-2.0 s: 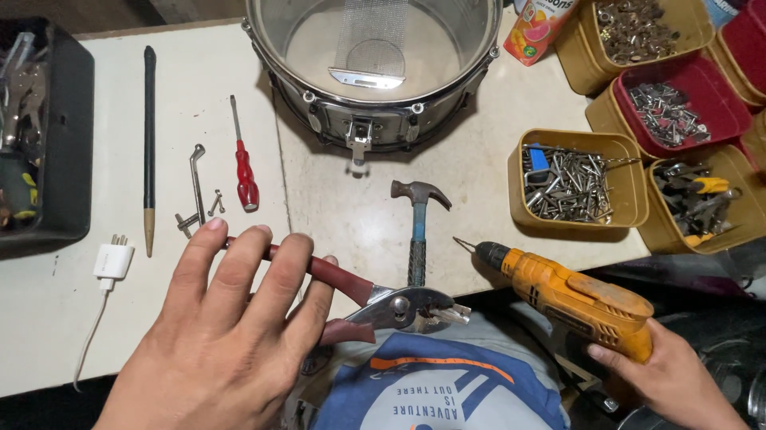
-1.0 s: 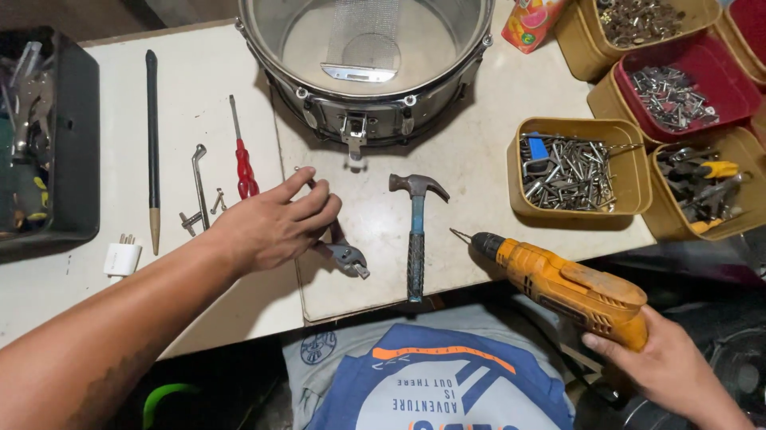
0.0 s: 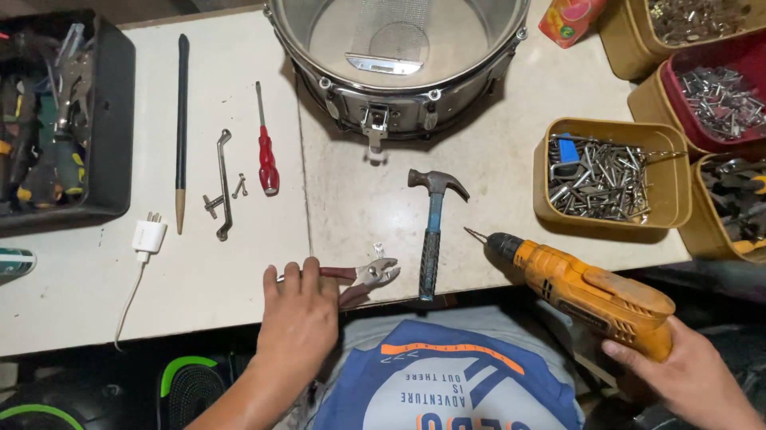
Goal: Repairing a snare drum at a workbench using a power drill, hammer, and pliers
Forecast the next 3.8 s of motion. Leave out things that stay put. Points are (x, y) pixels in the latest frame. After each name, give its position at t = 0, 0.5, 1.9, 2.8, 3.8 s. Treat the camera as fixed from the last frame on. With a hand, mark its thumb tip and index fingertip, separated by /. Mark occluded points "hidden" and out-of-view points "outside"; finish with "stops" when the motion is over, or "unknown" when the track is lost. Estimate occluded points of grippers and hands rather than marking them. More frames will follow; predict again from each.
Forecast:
red-handled pliers: (349, 281) (313, 280) (349, 277) (314, 232) (314, 232)
blue-handled claw hammer: (433, 222) (433, 222) (433, 222) (432, 225) (428, 165)
left hand: (321, 302)/(322, 283) (283, 328)/(290, 295) (327, 305)/(320, 286) (434, 275)/(414, 253) (398, 186)/(400, 169)
right hand: (608, 345)/(624, 311) (609, 348)/(624, 315) (604, 338)/(608, 303) (622, 360)/(639, 310) (615, 359)/(631, 315)

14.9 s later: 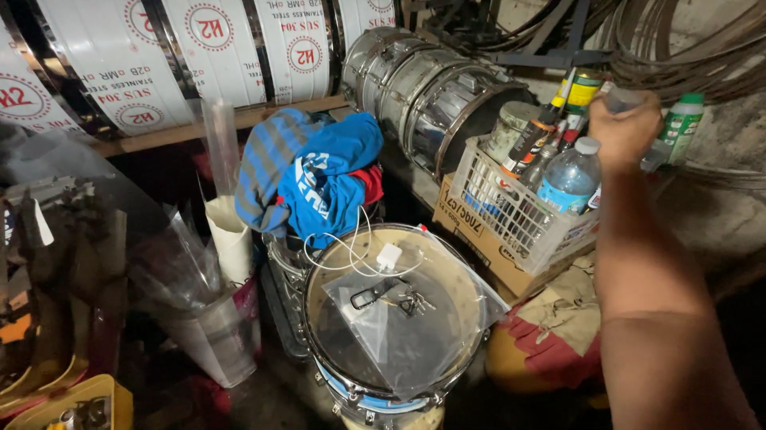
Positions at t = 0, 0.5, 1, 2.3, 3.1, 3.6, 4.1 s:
small clear plastic cup: (622, 100) (659, 86) hidden outside stops
right hand: (603, 92)/(626, 94) (641, 88)/(635, 78) unknown

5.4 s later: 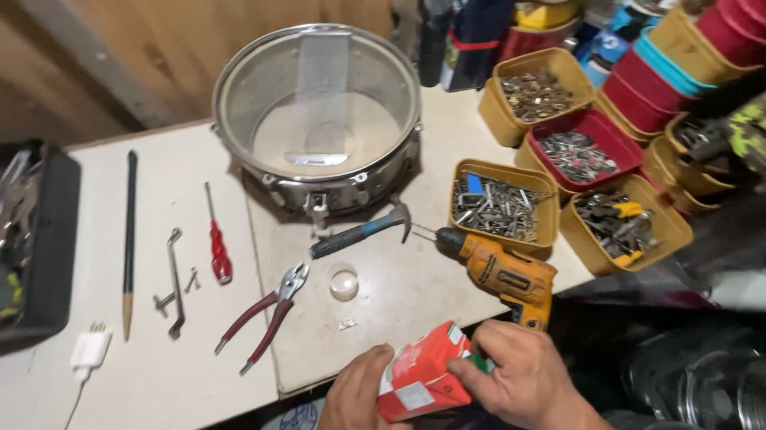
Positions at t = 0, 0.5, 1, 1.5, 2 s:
orange-red juice carton: (421, 373) (381, 392) (345, 426) outside (299, 335)
green screw cap: (476, 363) (432, 387) (426, 368) (423, 356) (421, 348)
left hand: outside/(387, 351) (377, 428)/(359, 361) outside/(351, 408) outside (291, 392)/(266, 330)
right hand: (452, 360)/(489, 362) (431, 408)/(420, 373) outside/(392, 418) outside (418, 359)/(414, 339)

